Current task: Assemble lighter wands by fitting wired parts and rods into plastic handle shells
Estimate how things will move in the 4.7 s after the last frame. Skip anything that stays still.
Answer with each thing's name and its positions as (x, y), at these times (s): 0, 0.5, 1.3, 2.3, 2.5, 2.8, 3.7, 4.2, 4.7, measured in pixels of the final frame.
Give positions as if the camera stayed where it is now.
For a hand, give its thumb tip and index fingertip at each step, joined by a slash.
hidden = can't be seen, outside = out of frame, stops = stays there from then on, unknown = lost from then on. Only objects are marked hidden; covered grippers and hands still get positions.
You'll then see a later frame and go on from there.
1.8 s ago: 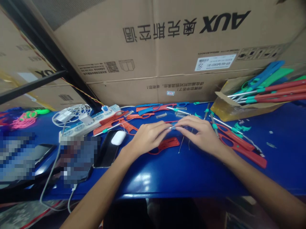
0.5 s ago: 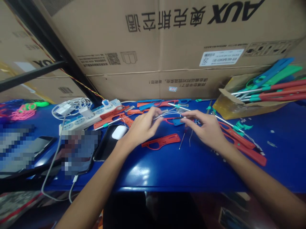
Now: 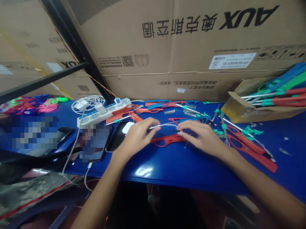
red plastic handle shell: (168, 140) (168, 140) (166, 144) (170, 147) stops
metal rod with green collar and wires: (155, 127) (153, 131) (148, 146) (150, 148) (150, 149) (149, 149) (151, 149) (150, 149) (152, 147)
left hand: (159, 127)/(159, 126) (156, 133)/(160, 129) (152, 146)/(153, 145) (157, 148)/(158, 147) (156, 147)/(158, 147) (155, 148)/(157, 148) (155, 148)/(158, 146) stops
right hand: (181, 133)/(177, 131) (179, 134)/(176, 132) (171, 145)/(167, 146) (175, 146)/(172, 146) (175, 145)/(172, 145) (175, 145)/(172, 146) (176, 144)/(172, 146) (175, 144)/(171, 146) (177, 144)/(173, 145)

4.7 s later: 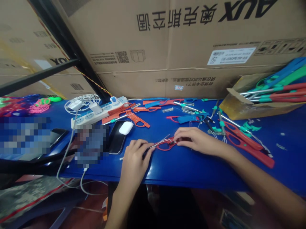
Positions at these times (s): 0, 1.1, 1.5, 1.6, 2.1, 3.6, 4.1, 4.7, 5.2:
red plastic handle shell: (169, 144) (174, 139) (176, 140) (178, 139) (181, 134) stops
metal rod with green collar and wires: (151, 147) (141, 148) (151, 142) stops
green plastic trigger: hidden hidden hidden hidden hidden hidden (202, 114) (188, 121) (207, 109)
left hand: (153, 148)/(155, 145) (170, 154)/(174, 144) (155, 114)/(155, 111) (156, 108)/(154, 106) (160, 117)/(159, 117) (179, 133)/(180, 132) (173, 126)/(173, 125) (179, 134)/(181, 127) (174, 129)/(177, 119)
right hand: (176, 143)/(172, 144) (178, 147)/(172, 143) (182, 143)/(175, 140) (185, 137)/(178, 135) (212, 123)/(209, 123) (202, 124)/(202, 123) (207, 115)/(202, 116) (194, 119)/(192, 120) (210, 110)/(211, 111)

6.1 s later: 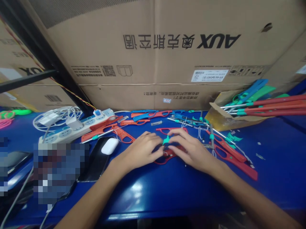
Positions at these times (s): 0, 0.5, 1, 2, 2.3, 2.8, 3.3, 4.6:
metal rod with green collar and wires: (140, 163) (141, 162) hidden hidden hidden (124, 150) (123, 152) hidden
green plastic trigger: (166, 140) (167, 146) (163, 152) stops
left hand: (165, 148)/(160, 150) (162, 145)/(167, 145) (161, 150)/(161, 151) (160, 150)/(158, 151) (161, 151)/(158, 151) (162, 151)/(158, 151) stops
right hand: (172, 148)/(168, 144) (171, 153)/(166, 145) (175, 157)/(174, 151) (170, 152)/(173, 149) (171, 153)/(173, 149) (170, 154)/(171, 150) (170, 154)/(171, 150) (171, 161)/(165, 155)

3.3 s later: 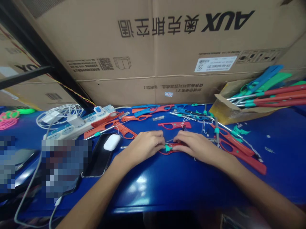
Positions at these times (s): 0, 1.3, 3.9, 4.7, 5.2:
small clear gas tank: (158, 118) (158, 118) (158, 124) (168, 127) (167, 130)
left hand: (164, 146)/(163, 147) (165, 146)/(163, 145) (158, 125)/(156, 128) (165, 130)/(170, 127) (165, 131)/(173, 124)
right hand: (172, 148)/(174, 144) (174, 156)/(168, 150) (240, 121)/(245, 119) (215, 117)/(218, 120) (175, 129)/(173, 128)

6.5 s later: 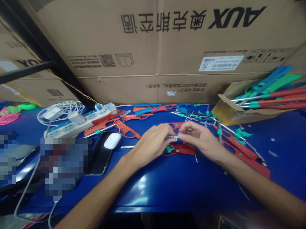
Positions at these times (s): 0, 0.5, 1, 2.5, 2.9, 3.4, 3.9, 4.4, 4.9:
metal rod with green collar and wires: (129, 147) (129, 147) (129, 147) (137, 147) stops
small clear gas tank: (173, 137) (176, 139) (179, 139) (183, 148) (184, 144) stops
left hand: (175, 140)/(174, 138) (177, 141)/(178, 143) (178, 141)/(180, 142) (174, 142)/(173, 143) (174, 142)/(176, 144) (173, 143)/(176, 145) (174, 143)/(176, 145) (175, 143)/(176, 147) (175, 143)/(177, 148)
right hand: (179, 136)/(180, 134) (182, 138)/(199, 140) (183, 139)/(202, 142) (185, 153)/(182, 152) (184, 148)/(183, 148) (185, 149)/(183, 148) stops

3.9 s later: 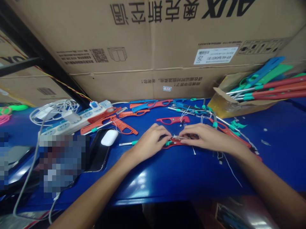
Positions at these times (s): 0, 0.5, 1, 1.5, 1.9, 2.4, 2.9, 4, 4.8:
metal rod with green collar and wires: (135, 142) (135, 141) (135, 141) (135, 141) (135, 141) (135, 141) (158, 141) (158, 142) (127, 142)
left hand: (171, 137)/(173, 140) (172, 137)/(173, 141) (172, 137)/(173, 142) (170, 139)/(173, 143) (171, 138)/(174, 143) (174, 139)/(175, 141) (164, 147)/(165, 139) (166, 148)/(166, 143) (169, 150)/(171, 141)
right hand: (181, 142)/(179, 141) (181, 142)/(179, 140) (181, 142)/(177, 140) (181, 142)/(175, 140) (181, 141)/(175, 139) (181, 141)/(176, 138) (180, 143)/(177, 142) (182, 145)/(177, 139) (182, 143)/(173, 144)

